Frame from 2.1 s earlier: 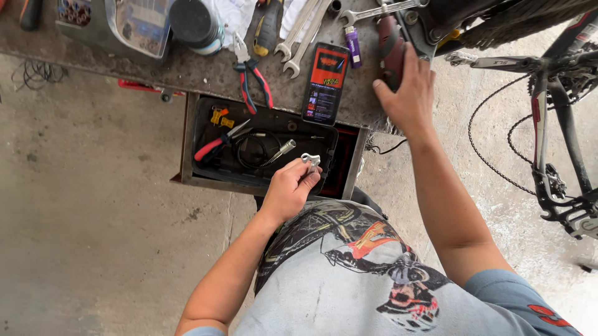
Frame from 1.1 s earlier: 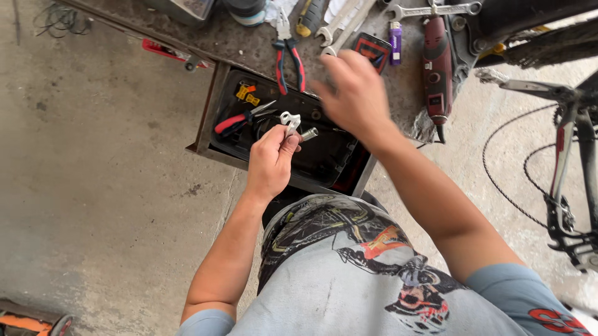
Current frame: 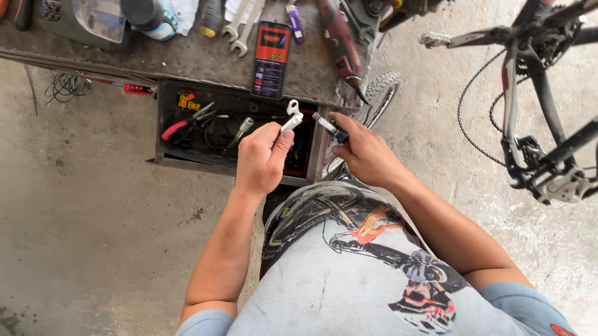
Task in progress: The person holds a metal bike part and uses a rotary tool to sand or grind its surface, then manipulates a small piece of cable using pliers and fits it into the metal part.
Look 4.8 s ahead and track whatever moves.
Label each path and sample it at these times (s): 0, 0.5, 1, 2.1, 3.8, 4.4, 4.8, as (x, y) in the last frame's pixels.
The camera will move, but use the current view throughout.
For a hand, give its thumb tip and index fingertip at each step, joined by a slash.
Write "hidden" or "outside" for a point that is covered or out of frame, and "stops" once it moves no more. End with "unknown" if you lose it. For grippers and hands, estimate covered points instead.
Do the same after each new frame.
small silver metal bike part: (293, 117) (345, 127) (342, 128) (345, 114) (303, 177) (308, 179) (307, 174)
red and black combination pliers: (336, 133) (345, 148) (349, 149) (347, 139) (299, 192) (304, 197) (302, 192)
maroon corded rotary tool: (340, 39) (340, 39) (340, 39) (340, 39) (385, 114) (351, 237) (374, 229)
left hand: (288, 131)/(286, 145) (336, 140)/(325, 156) (335, 141)/(332, 156) (338, 156)/(335, 134) (309, 209)/(305, 202) (315, 215)/(315, 208) (309, 209)/(308, 201)
right hand: (333, 149)/(328, 114) (332, 163)/(335, 135) (335, 163)/(334, 141) (334, 140)/(341, 141) (374, 96)/(381, 78) (344, 259)/(349, 232) (380, 273)/(369, 224)

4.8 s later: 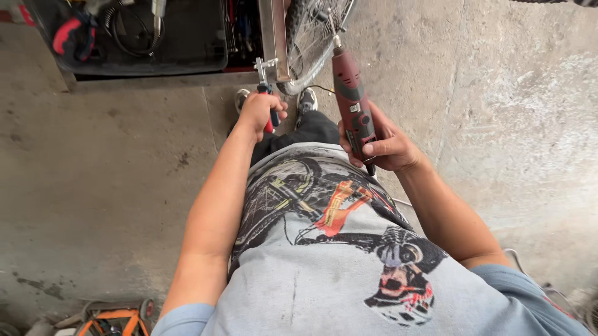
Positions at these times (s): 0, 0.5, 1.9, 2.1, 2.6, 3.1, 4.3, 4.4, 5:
maroon corded rotary tool: (354, 105) (349, 113) (305, 117) (305, 117) (307, 117) (309, 120) (315, 115) stops
left hand: (279, 108)/(276, 101) (277, 107)/(275, 103) (280, 105)/(281, 107) (280, 107)/(280, 112) (275, 109)/(274, 116) (269, 111)/(266, 123) (266, 103)/(267, 122) stops
right hand: (366, 153)/(346, 99) (356, 148)/(344, 104) (303, 137)/(312, 100) (304, 136)/(312, 100) (307, 144)/(314, 98) (312, 142)/(314, 96) (327, 137)/(319, 94) stops

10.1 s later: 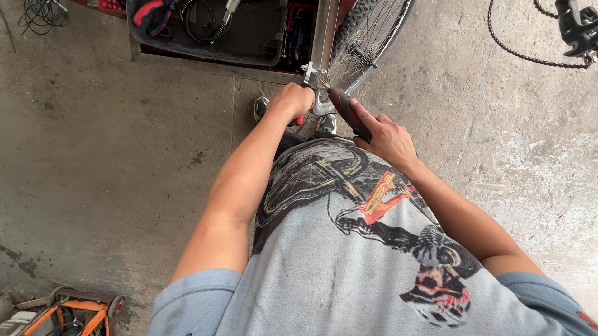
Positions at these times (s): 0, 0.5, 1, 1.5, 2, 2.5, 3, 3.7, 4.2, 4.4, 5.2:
maroon corded rotary tool: (350, 116) (350, 116) (351, 115) (354, 121) (349, 117) (349, 115) (349, 115) (343, 123) (337, 124) stops
left hand: (307, 103)/(305, 120) (308, 104)/(305, 120) (309, 103)/(306, 121) (308, 104)/(305, 121) (305, 98)/(304, 117) (306, 100)/(306, 117) (308, 99)/(309, 119) (320, 113)/(318, 123) (319, 114)/(317, 117) (319, 114)/(318, 117) (314, 112)/(312, 115)
right hand: (356, 142)/(353, 102) (356, 141)/(353, 101) (357, 140)/(354, 101) (357, 146)/(357, 107) (352, 143)/(353, 104) (352, 143)/(354, 102) (352, 144)/(354, 103) (340, 151)/(349, 109) (332, 152)/(346, 111) stops

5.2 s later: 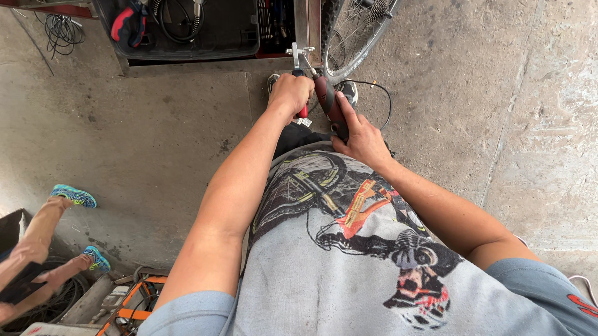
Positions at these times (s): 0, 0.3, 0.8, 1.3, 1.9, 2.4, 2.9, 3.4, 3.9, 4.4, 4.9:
left hand: (309, 98)/(309, 100) (308, 99)/(309, 102) (308, 100)/(308, 107) (306, 98)/(307, 107) (307, 98)/(307, 111) (308, 99)/(307, 113) (307, 99)/(307, 113) (307, 99)/(307, 113) (306, 99)/(307, 109) (308, 100)/(309, 113) (307, 100)/(308, 108)
right hand: (333, 140)/(339, 94) (336, 140)/(340, 94) (342, 140)/(338, 95) (347, 139)/(338, 94) stops

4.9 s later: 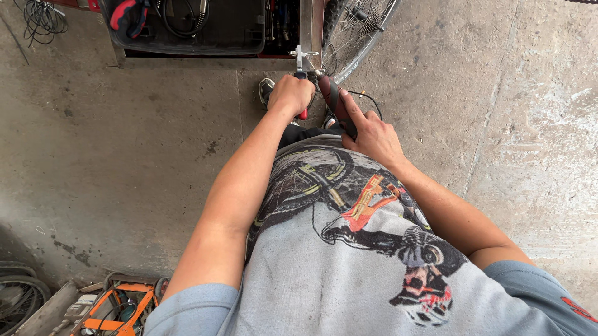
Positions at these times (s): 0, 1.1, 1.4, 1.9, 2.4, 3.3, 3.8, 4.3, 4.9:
maroon corded rotary tool: (337, 107) (337, 108) (337, 107) (336, 107) (341, 109) (397, 100) (410, 88) (403, 104) (397, 108)
left hand: (309, 100)/(308, 108) (310, 101)/(309, 111) (312, 100)/(309, 106) (308, 97)/(305, 96) (310, 99)/(307, 106) (311, 98)/(307, 112) (304, 99)/(301, 103) stops
right hand: (345, 137)/(343, 93) (344, 137)/(342, 93) (343, 138)/(341, 93) (343, 138)/(340, 93) (349, 139)/(345, 94) (388, 139)/(414, 79) (418, 134)/(421, 61) (426, 150)/(411, 71) (421, 172)/(417, 63)

